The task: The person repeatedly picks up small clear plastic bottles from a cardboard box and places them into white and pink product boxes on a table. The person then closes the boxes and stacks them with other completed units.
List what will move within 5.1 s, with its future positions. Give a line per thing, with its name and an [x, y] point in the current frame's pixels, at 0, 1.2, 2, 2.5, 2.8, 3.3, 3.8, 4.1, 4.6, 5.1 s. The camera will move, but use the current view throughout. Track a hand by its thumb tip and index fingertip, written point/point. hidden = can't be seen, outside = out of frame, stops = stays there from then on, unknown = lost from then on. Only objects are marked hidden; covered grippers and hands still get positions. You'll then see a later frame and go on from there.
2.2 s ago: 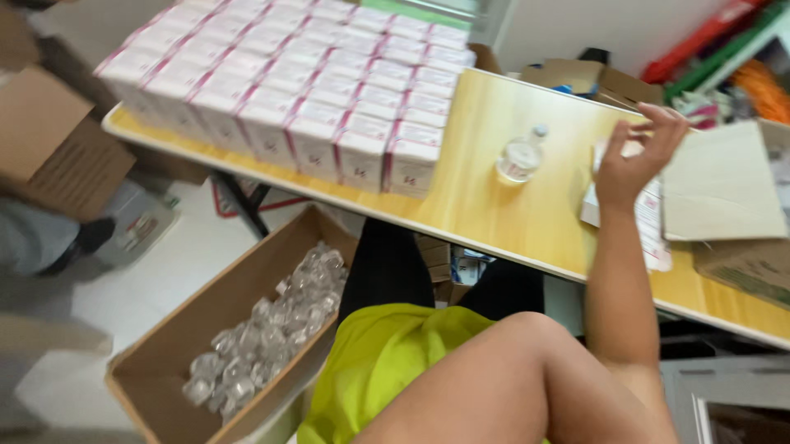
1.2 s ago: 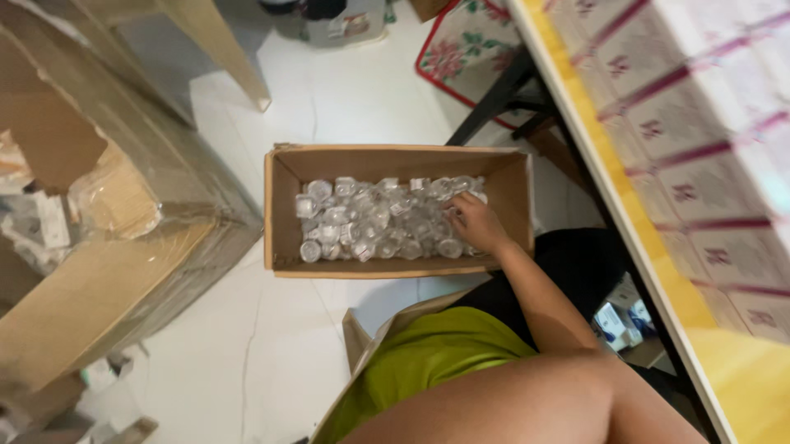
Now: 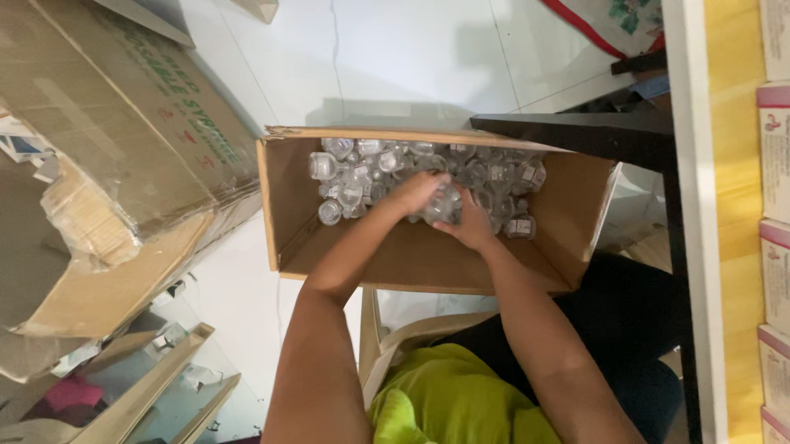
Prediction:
clear plastic bottle with grey cap: [447, 207] outside outside outside stops
clear plastic bottle with grey cap: [426, 197] [721, 386] outside outside stops
left hand: [453, 182]/[456, 188] [569, 308]/[621, 276] outside outside outside outside outside outside outside outside
right hand: [434, 223]/[452, 185] outside outside outside outside outside outside outside outside outside

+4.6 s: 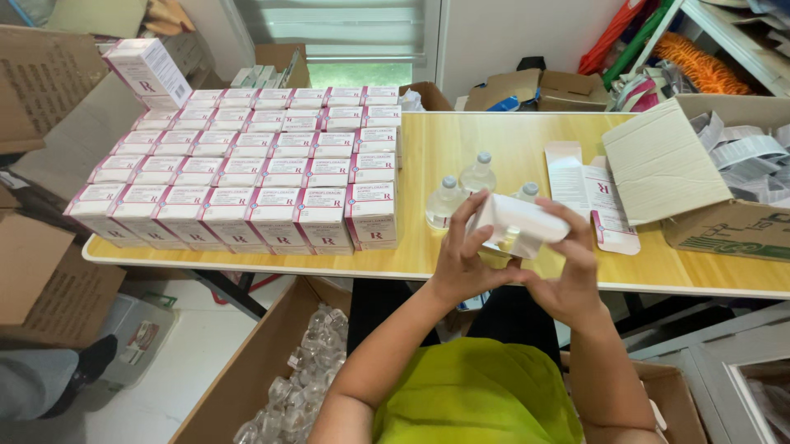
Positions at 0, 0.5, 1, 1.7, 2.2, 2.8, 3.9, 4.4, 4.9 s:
white and pink product box: [516, 229] [505, 226] [506, 220] [511, 203] [508, 207] [516, 196] [546, 246] [608, 176] [613, 177]
left hand: [526, 260]/[490, 226] [519, 256]/[490, 221] [519, 255]/[493, 214] [527, 241]/[490, 194] [519, 237]/[497, 190] [530, 228]/[499, 182] [512, 205]/[540, 196] [503, 213]/[476, 165] [503, 221]/[480, 174]
right hand: [508, 273]/[541, 234] [520, 237]/[521, 228] [530, 240]/[531, 228] [526, 225]/[516, 200] [534, 220]/[518, 201] [539, 218]/[521, 196] [536, 277]/[560, 220] [589, 185]/[638, 164] [579, 198]/[633, 176]

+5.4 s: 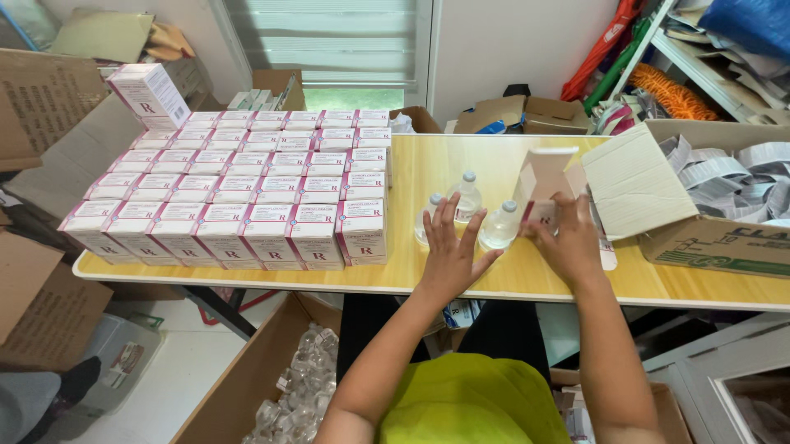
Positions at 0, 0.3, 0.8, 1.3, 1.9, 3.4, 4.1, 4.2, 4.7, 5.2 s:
clear plastic bottle with grey cap: [500, 227] [500, 227] [500, 227] [500, 227] [524, 238] [534, 244] [544, 245] [563, 236] [606, 213] [561, 209]
white and pink product box: [549, 197] [527, 152] [512, 158] [512, 158] [512, 158] [512, 158] [529, 158] [540, 173] [553, 204] [524, 221]
curled folded paper leaflet: hidden hidden hidden hidden [557, 191] [523, 258] [513, 257] [528, 247] [578, 232] [543, 230]
left hand: [500, 250]/[483, 208] [499, 252]/[482, 210] [496, 246]/[477, 207] [491, 241]/[471, 207] [522, 250]/[510, 207] [519, 235]/[495, 205] [508, 143]/[515, 128] [522, 163]/[529, 151] [536, 234]/[542, 185] [525, 240]/[517, 195]
right hand: [529, 225]/[556, 195] [532, 171]/[542, 156] [546, 171]/[549, 127] [734, 148]/[741, 146] [597, 174]/[608, 178] [509, 264]/[536, 226] [522, 266]/[533, 233] [548, 256]/[544, 224] [566, 226]/[605, 198] [543, 236]/[567, 193]

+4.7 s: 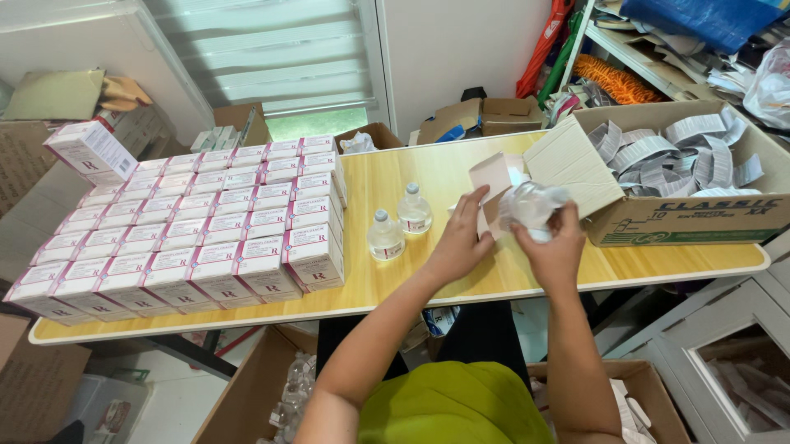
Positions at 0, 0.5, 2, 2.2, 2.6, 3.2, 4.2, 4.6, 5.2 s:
clear plastic bottle with grey cap: [531, 207] [493, 208] [512, 237] [513, 241] [506, 243] [498, 236] hidden hidden hidden
white and pink product box: [491, 203] [469, 223] [478, 235] [480, 237] [481, 237] [479, 237] [481, 247] [486, 261] [481, 261]
curled folded paper leaflet: [523, 227] [490, 229] [486, 242] [491, 247] [488, 247] hidden hidden hidden hidden
left hand: [486, 234]/[484, 187] [477, 241]/[465, 199] [481, 249]/[472, 200] [484, 250]/[473, 200] [483, 252]/[474, 203] [480, 247]/[466, 207] [482, 284]/[473, 236] [481, 285]/[476, 235] [471, 283]/[477, 234]
right hand: [511, 223]/[543, 192] [491, 235]/[506, 191] [527, 263]/[490, 217] [528, 268]/[488, 221] [519, 271]/[485, 222] [499, 256]/[493, 219] [493, 270]/[490, 248] [500, 281]/[497, 264] [479, 268]/[496, 250]

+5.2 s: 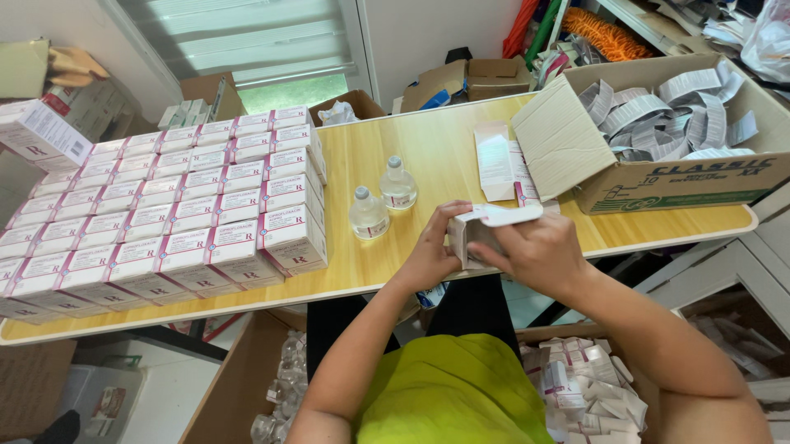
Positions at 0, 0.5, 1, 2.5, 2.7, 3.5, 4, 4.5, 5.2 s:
white and pink product box: [478, 238] [474, 231] [475, 238] [468, 230] [462, 222] [471, 210] [470, 208] [461, 209] [463, 210]
left hand: [466, 258]/[472, 207] [469, 251]/[457, 207] [467, 257]/[464, 208] [465, 252]/[452, 209] [473, 249]/[451, 206] [472, 235]/[458, 195] [469, 236]/[455, 190] [469, 233]/[436, 184] [469, 234]/[440, 183]
right hand: [475, 245]/[494, 225] [482, 258]/[480, 238] [507, 267]/[468, 253] [492, 259]/[472, 241] [495, 237]/[476, 224] [497, 208]/[489, 187] [468, 145]/[457, 141] [473, 193]/[464, 186] [478, 217]/[473, 206]

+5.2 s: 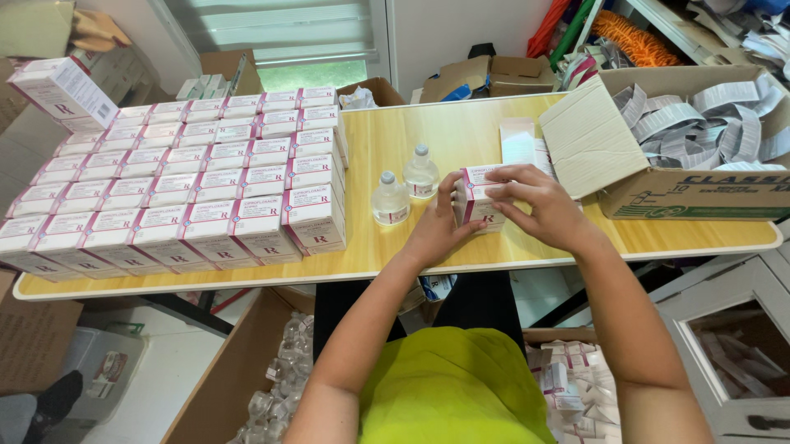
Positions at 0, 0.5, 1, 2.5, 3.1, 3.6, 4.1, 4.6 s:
clear plastic bottle with grey cap: [421, 173] [421, 173] [421, 173] [421, 173] [421, 173] [421, 173] [425, 151] [465, 171]
white and pink product box: [484, 199] [503, 167] [305, 98] [79, 60] stops
curled folded paper leaflet: hidden hidden hidden hidden hidden hidden [688, 66] [488, 144]
left hand: [485, 224]/[460, 171] [449, 199]/[434, 154] [277, 154]/[255, 121] [198, 203]/[171, 177] [472, 196]/[466, 175] [461, 174]/[465, 140] [439, 171]/[447, 129] [478, 190]/[450, 133]
right hand: [497, 207]/[493, 196] [527, 155]/[529, 139] [343, 91]/[354, 50] [208, 60]/[198, 23] [526, 148]/[519, 132] [674, 91]/[663, 68] [714, 67]/[715, 66] [506, 111]/[498, 121]

